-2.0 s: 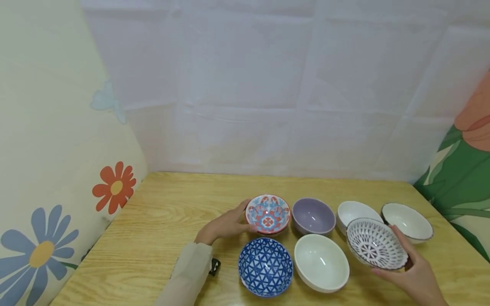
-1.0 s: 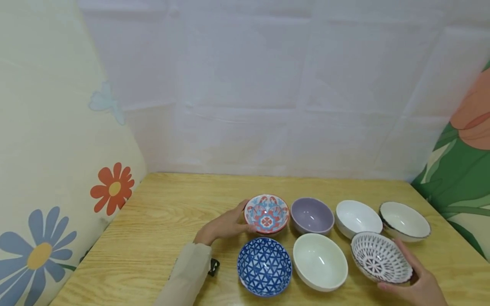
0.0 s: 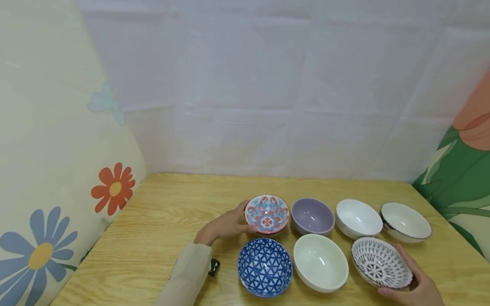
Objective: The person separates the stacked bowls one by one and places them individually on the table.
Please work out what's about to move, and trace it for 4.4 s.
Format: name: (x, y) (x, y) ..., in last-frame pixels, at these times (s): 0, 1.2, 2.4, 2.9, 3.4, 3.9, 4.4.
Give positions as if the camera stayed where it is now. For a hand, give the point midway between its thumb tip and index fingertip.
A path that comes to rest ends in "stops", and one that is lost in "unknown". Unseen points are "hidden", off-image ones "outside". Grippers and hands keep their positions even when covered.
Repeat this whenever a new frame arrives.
right hand: (380, 261) (383, 267) (376, 252) (363, 237) (339, 221) (319, 213) (302, 211)

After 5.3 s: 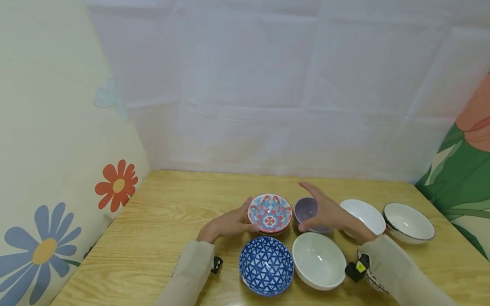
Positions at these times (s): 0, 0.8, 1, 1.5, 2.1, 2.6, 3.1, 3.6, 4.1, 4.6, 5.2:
red and blue floral bowl: (270, 213) (270, 213) (270, 213) (270, 213) (270, 212) (271, 212) (280, 207) (297, 199) (315, 199) (343, 203) (373, 217)
right hand: (292, 204) (276, 207) (273, 210) (271, 214) (269, 210) (269, 210) (279, 206) (297, 199) (315, 197) (342, 204) (373, 217)

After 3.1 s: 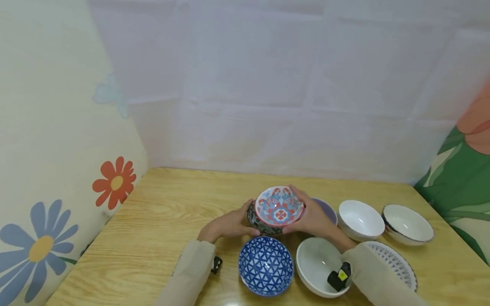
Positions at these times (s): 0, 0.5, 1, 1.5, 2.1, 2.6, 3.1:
red and blue floral bowl: (279, 207) (297, 199) (315, 200) (343, 204) (373, 218) (392, 229) (411, 238)
right hand: (278, 206) (296, 199) (314, 198) (342, 205) (373, 219) (394, 229) (412, 239)

